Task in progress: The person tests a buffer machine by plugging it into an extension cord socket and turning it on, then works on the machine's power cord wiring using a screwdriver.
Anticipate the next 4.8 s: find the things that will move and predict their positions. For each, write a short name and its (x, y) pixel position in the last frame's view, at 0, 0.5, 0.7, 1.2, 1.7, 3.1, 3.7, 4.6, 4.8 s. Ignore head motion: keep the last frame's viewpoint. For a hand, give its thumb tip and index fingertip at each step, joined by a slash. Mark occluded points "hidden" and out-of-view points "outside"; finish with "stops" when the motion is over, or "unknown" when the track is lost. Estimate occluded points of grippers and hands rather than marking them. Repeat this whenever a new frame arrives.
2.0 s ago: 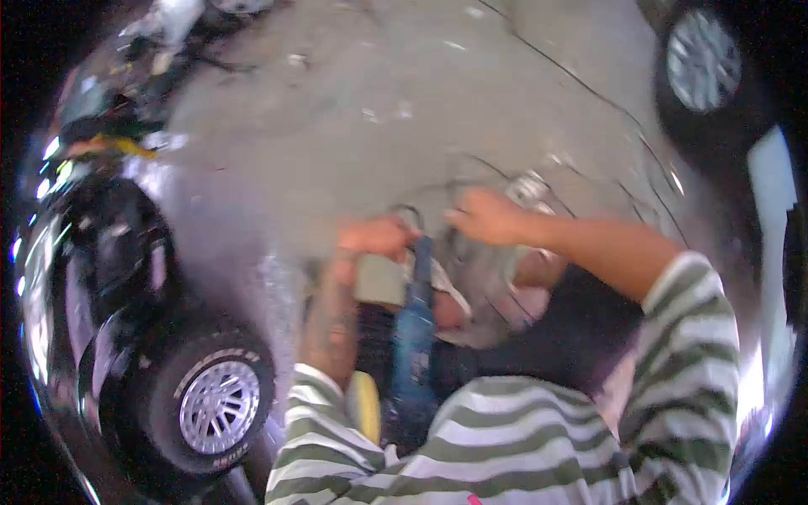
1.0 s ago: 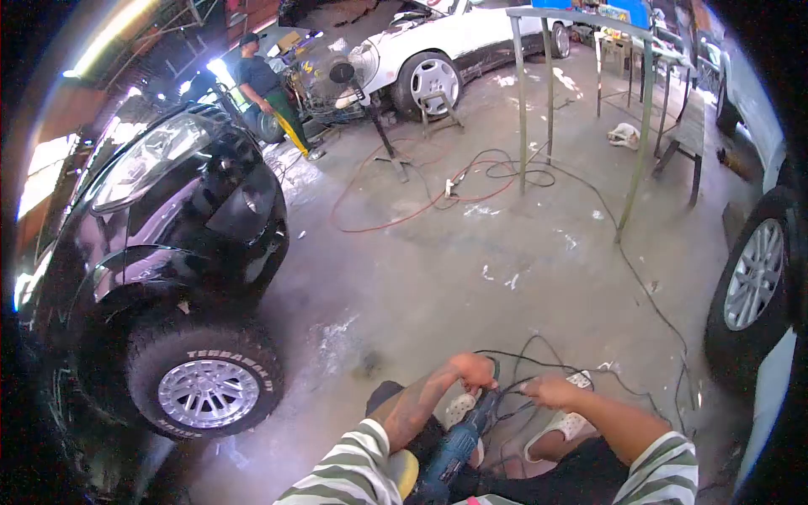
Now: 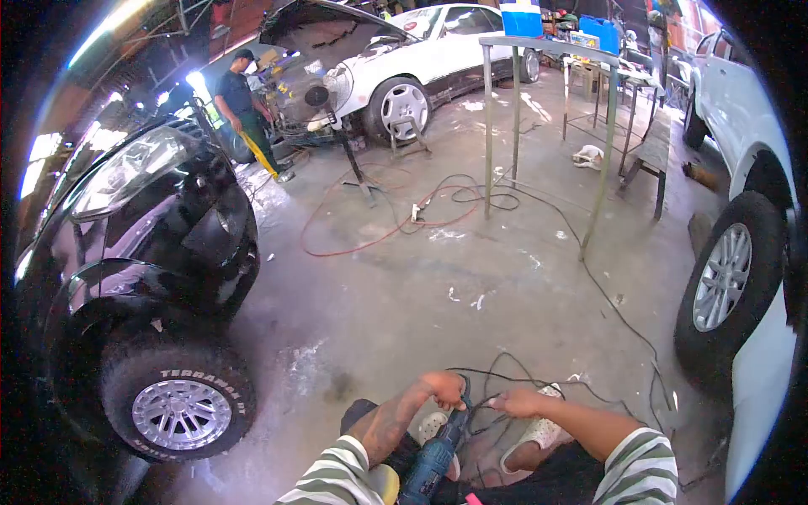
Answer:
red and black screwdriver: (490, 405) (487, 405) (487, 401) (489, 404) (503, 391) (494, 387) (487, 394) (490, 404) (497, 400)
left hand: (463, 409)/(447, 407) (465, 410)/(447, 407) (467, 409)/(448, 405) (467, 412)/(450, 409) (472, 410)/(454, 404) (466, 406)/(468, 395) stops
right hand: (491, 406)/(501, 410) (491, 408)/(494, 407) (492, 407)/(493, 401) (489, 404)/(495, 407) (504, 395)/(509, 390) (506, 393)/(506, 387) (487, 400)/(497, 391) (489, 402)/(494, 411) (490, 406)/(495, 406)

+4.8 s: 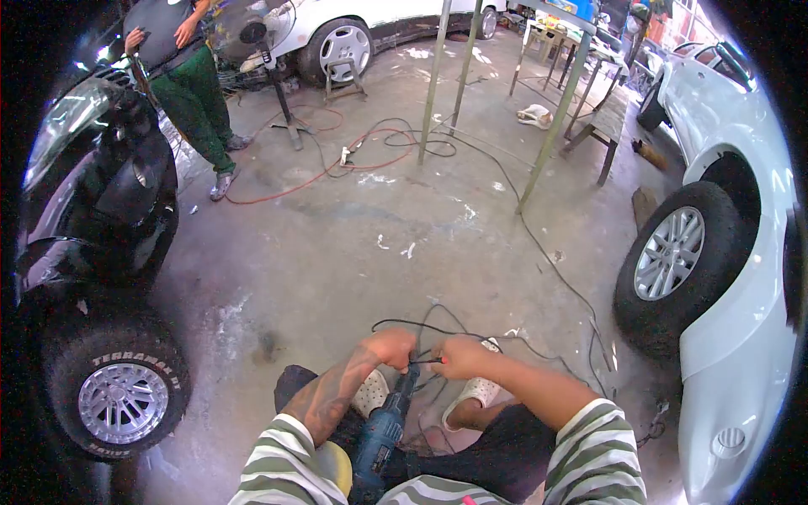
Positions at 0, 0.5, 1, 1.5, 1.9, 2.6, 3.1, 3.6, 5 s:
red and black screwdriver: (437, 361) (427, 363) (435, 355) (441, 381) (435, 387) (441, 442) (448, 397) (449, 391) (437, 383)
left hand: (401, 371)/(403, 359) (400, 372)/(402, 360) (407, 369)/(406, 358) (419, 368)/(402, 366) (419, 368)/(402, 366) (421, 367)/(402, 365) (419, 367)/(405, 364) (419, 368)/(404, 364) (424, 405)/(438, 389)
right hand: (430, 368)/(435, 367) (426, 367)/(433, 365) (436, 364)/(446, 358) (450, 390)/(443, 374) (448, 398)/(444, 383) (448, 446)/(447, 438) (457, 404)/(455, 394) (457, 396)/(453, 387) (450, 397)/(446, 378)

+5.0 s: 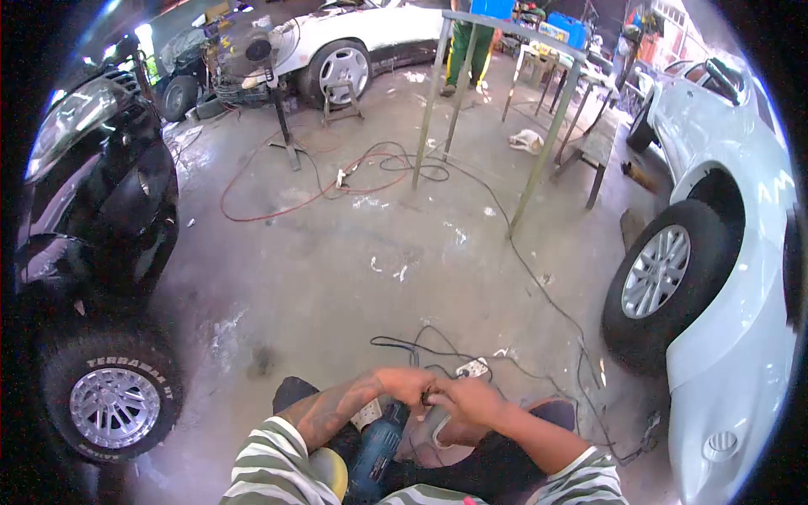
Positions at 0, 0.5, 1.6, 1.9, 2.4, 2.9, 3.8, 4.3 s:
left hand: (417, 418)/(430, 404) (414, 413)/(419, 401) (408, 409)/(413, 405) (402, 407)/(411, 405) (404, 412)/(413, 405) (405, 409)/(411, 402) (400, 409)/(406, 403) (398, 408)/(405, 401)
right hand: (441, 409)/(437, 392) (437, 411)/(434, 393) (431, 408)/(436, 406) (423, 408)/(430, 398) (426, 410)/(435, 405) (422, 402)/(424, 399) (421, 411)/(422, 407) (418, 408)/(421, 403)

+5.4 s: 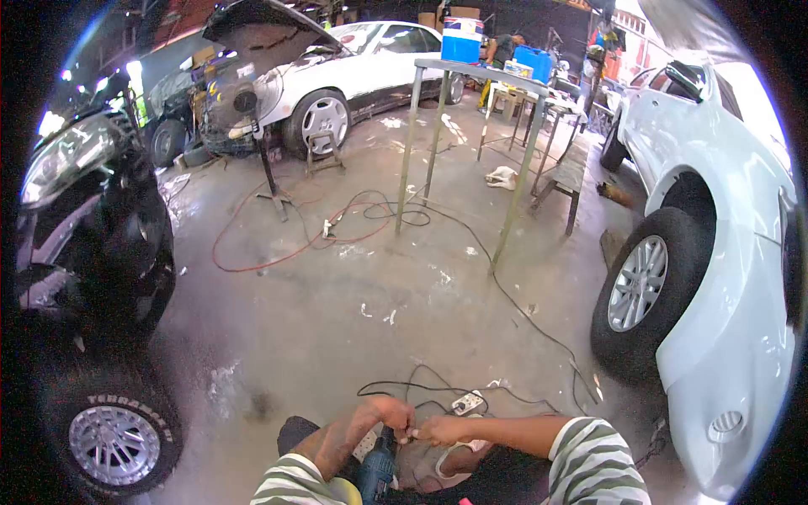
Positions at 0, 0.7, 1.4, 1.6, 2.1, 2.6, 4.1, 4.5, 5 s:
red and black screwdriver: (414, 434) (417, 432) (416, 435) (412, 431) (415, 428) (402, 431) (383, 455) (388, 456) (403, 461)
left hand: (400, 443)/(405, 436) (397, 441)/(404, 434) (401, 441)/(409, 433) (399, 438)/(409, 433) (404, 437)/(411, 431) (408, 417)/(421, 414) (408, 424)/(418, 418) (408, 423)/(420, 416) (376, 470)/(388, 456)
right hand: (414, 440)/(415, 438) (418, 442)/(417, 430) (416, 441)/(423, 434) (413, 437)/(422, 435) (418, 433)/(422, 429) (425, 433)/(406, 421) (405, 461)/(391, 451) (395, 463)/(394, 449) (406, 467)/(401, 445)

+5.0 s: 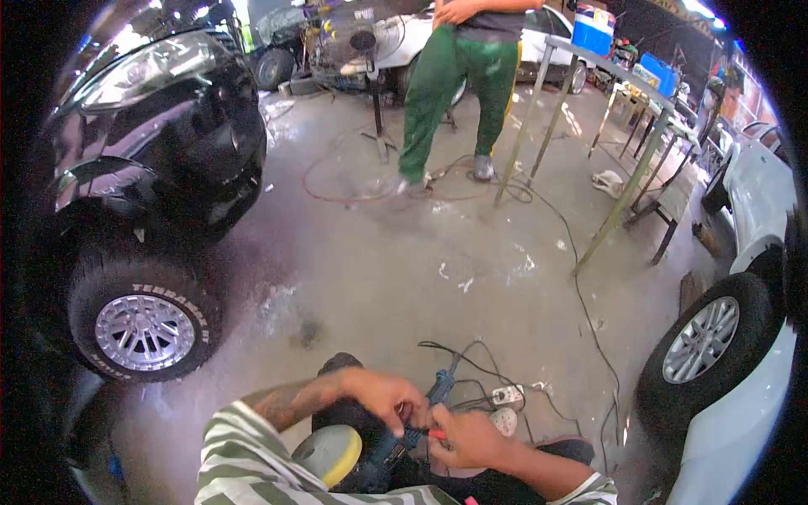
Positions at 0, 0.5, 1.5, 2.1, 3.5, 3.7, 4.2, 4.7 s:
blue corded buffer machine with yellow pad: (385, 452) (391, 458) (394, 455) (406, 447) stops
left hand: (400, 433)/(418, 422) (408, 436)/(409, 428) (406, 434)/(411, 428) (424, 435)/(428, 422) stops
right hand: (431, 440)/(436, 416) (440, 453)/(434, 432) (438, 453)/(429, 438) (442, 436)/(446, 423) (438, 428)/(446, 427) (438, 431)/(446, 429) (423, 440)/(432, 421) (426, 441)/(438, 420)

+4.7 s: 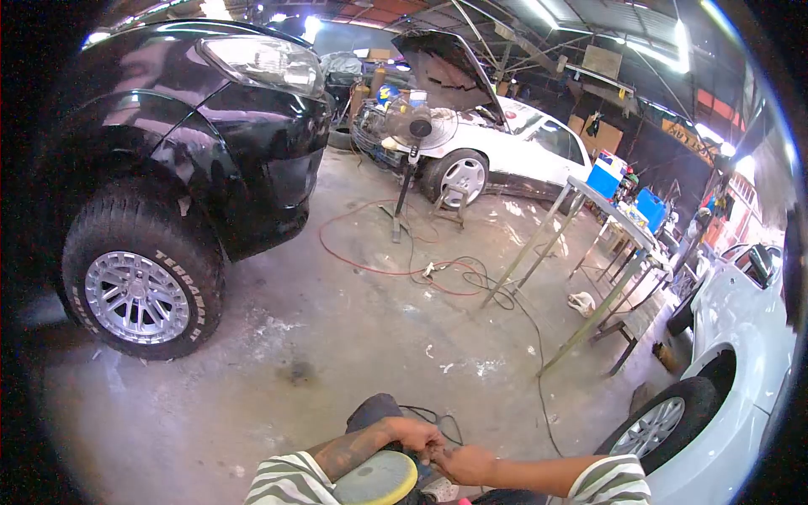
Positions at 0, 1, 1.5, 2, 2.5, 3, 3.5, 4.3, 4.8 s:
red and black screwdriver: (438, 457) (437, 456) (436, 450) (433, 449) (468, 458) (462, 479) (463, 474) (453, 474) (449, 478)
left hand: (423, 465)/(429, 458) (421, 465)/(430, 457) (420, 465)/(433, 458) (421, 460)/(443, 453) (422, 465)/(434, 457) (433, 462)/(442, 456) (438, 453)/(444, 451) (437, 453)/(442, 451) (436, 462)/(441, 458)
right hand: (432, 471)/(440, 457) (433, 466)/(440, 456) (438, 464)/(434, 449) (426, 452)/(429, 454) (481, 464)/(475, 457) (475, 489)/(469, 479) (474, 485)/(469, 474) (466, 482)/(462, 473) (459, 484)/(458, 477)

